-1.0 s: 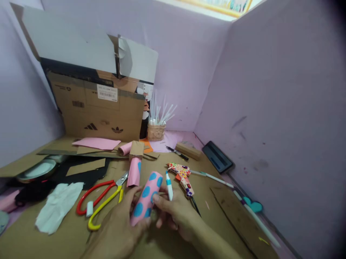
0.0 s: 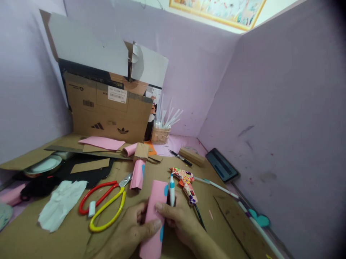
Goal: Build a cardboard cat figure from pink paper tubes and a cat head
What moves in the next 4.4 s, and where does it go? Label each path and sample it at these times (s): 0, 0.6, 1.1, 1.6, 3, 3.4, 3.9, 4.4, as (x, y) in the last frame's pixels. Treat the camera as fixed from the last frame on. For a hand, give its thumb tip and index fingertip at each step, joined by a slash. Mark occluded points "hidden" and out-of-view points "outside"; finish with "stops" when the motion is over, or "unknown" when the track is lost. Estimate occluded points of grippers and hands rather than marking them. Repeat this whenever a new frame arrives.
pink paper tube with blue dots: (155, 219) (150, 203) (154, 206) (154, 207) stops
white marker with blue tip: (172, 191) (204, 182) (195, 196) (193, 198) (191, 197) (189, 198) (187, 197) (183, 199)
left hand: (163, 219)/(168, 210) (158, 197)/(158, 196) (163, 201)/(162, 194) (165, 201)/(163, 193) (166, 203)/(163, 195) (164, 203)/(163, 198) (164, 204)/(163, 201) (167, 204)/(163, 203)
right hand: (156, 207)/(157, 205) (203, 172)/(197, 162) (177, 189)/(174, 187) (179, 189)/(174, 190) (174, 190)/(172, 195) (173, 190)/(170, 194) (171, 190)/(168, 193) (168, 193)/(165, 197)

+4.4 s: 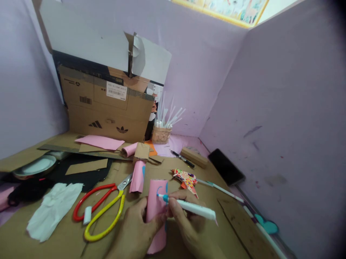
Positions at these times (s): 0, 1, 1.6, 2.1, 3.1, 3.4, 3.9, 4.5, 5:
pink paper tube with blue dots: (157, 215) (157, 212) (156, 201) (157, 200) (157, 200) (157, 199) (154, 192) stops
white marker with blue tip: (188, 206) (186, 192) (212, 186) (191, 199) (191, 196) (193, 196) (195, 199) (184, 202) (184, 203)
left hand: (169, 211)/(165, 209) (166, 208)/(165, 198) (165, 212)/(162, 201) (166, 213)/(165, 201) (166, 212)/(163, 199) (166, 213)/(165, 198) (163, 219)/(160, 195) stops
right hand: (171, 199)/(167, 203) (171, 192)/(175, 179) (202, 178)/(189, 175) (180, 189)/(175, 202) (180, 187)/(174, 198) (182, 188)/(175, 187) (186, 188)/(178, 197) (173, 192)/(171, 205) (172, 194)/(171, 208)

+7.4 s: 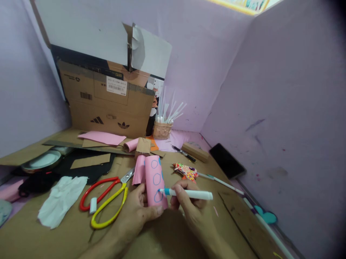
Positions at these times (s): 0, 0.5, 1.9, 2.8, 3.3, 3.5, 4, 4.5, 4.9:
pink paper tube with blue dots: (155, 183) (156, 182) (160, 212) stops
white marker with blue tip: (187, 194) (187, 197) (201, 191) (191, 196) (192, 195) (192, 195) (193, 196) (193, 196) (195, 192)
left hand: (167, 208)/(162, 186) (166, 208)/(161, 188) (164, 198)/(166, 192) stops
right hand: (175, 185)/(172, 196) (176, 185)/(173, 198) (193, 183)/(183, 184) (177, 189)/(175, 197) (178, 187)/(176, 195) (178, 187)/(176, 195) (178, 187)/(177, 197) (178, 187)/(178, 197) (181, 183)/(179, 190)

